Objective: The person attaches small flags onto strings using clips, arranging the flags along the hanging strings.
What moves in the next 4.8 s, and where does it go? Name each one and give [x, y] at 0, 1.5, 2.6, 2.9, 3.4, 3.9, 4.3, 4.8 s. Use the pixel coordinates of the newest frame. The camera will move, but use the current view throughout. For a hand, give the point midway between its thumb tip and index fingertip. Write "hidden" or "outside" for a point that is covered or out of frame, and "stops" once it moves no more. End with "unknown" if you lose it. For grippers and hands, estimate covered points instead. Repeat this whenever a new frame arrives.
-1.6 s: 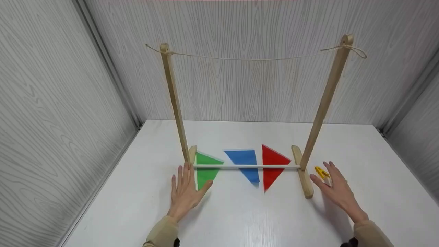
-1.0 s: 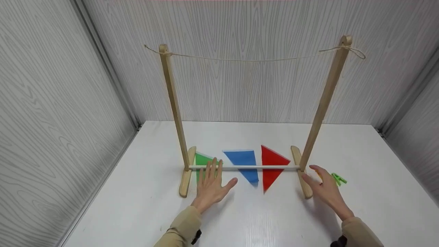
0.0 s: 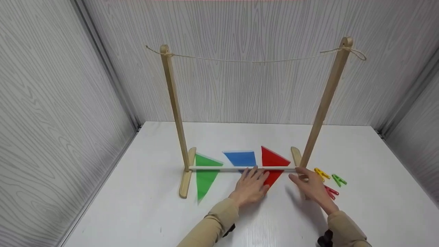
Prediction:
red triangular flag: [272, 164] [274, 178] [272, 184] [273, 184] [282, 188] [290, 184] [287, 182] [284, 181]
left hand: [265, 176] [262, 190] [262, 192] [264, 191] [263, 179] [260, 170] stops
right hand: [288, 169] [284, 175] [285, 174] [286, 175] [289, 167] [293, 157] [290, 155] [289, 153]

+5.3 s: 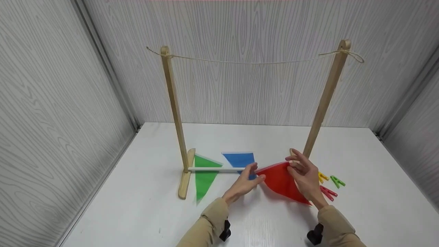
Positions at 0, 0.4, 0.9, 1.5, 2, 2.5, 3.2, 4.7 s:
red triangular flag: [282, 181] [280, 181] [279, 181] [273, 183] stops
right hand: [286, 155] [286, 155] [287, 156] [297, 162] [318, 162] [335, 169] [337, 178] [337, 180]

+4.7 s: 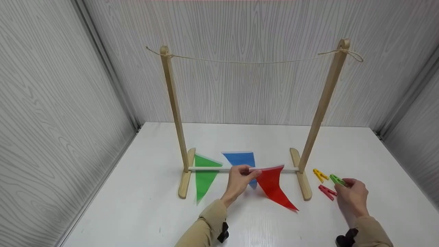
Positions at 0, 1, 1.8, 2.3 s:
red triangular flag: [270, 183] [263, 175] [268, 158] [265, 147]
green clip: [338, 180] [338, 157] [334, 128] [336, 109]
left hand: [257, 168] [252, 156] [257, 141] [255, 129]
right hand: [337, 179] [340, 150] [338, 125] [340, 106]

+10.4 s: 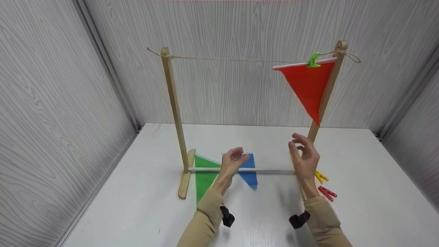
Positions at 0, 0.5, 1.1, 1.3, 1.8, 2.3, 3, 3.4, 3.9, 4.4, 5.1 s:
blue triangular flag: [247, 166] [247, 166] [247, 166] [247, 166] [246, 167] [248, 175] [249, 183] [250, 184] [251, 188] [251, 189] [252, 192]
left hand: [242, 149] [246, 165] [246, 175] [247, 176] [246, 178] [246, 184] [247, 186] [248, 187] stops
right hand: [289, 135] [263, 164] [261, 171] [262, 171] [261, 173] [260, 174] [261, 174] [262, 174] [263, 174] [262, 174] [261, 177]

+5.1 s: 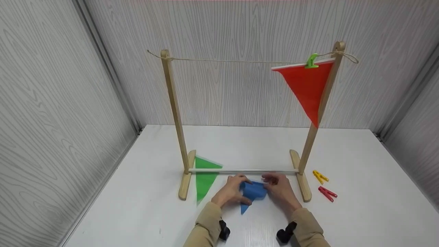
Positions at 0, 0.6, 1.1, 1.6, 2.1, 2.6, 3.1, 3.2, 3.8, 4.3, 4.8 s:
blue triangular flag: [252, 192] [252, 188] [253, 185] [253, 184] [255, 183] [250, 188] [249, 190] [250, 191] [253, 189] stops
left hand: [249, 190] [246, 179] [248, 180] [248, 180] [246, 173] [238, 165] [234, 170] stops
right hand: [261, 178] [263, 174] [266, 170] [268, 167] [268, 165] [258, 164] [262, 167] [266, 167] [306, 171] [329, 175] [327, 188]

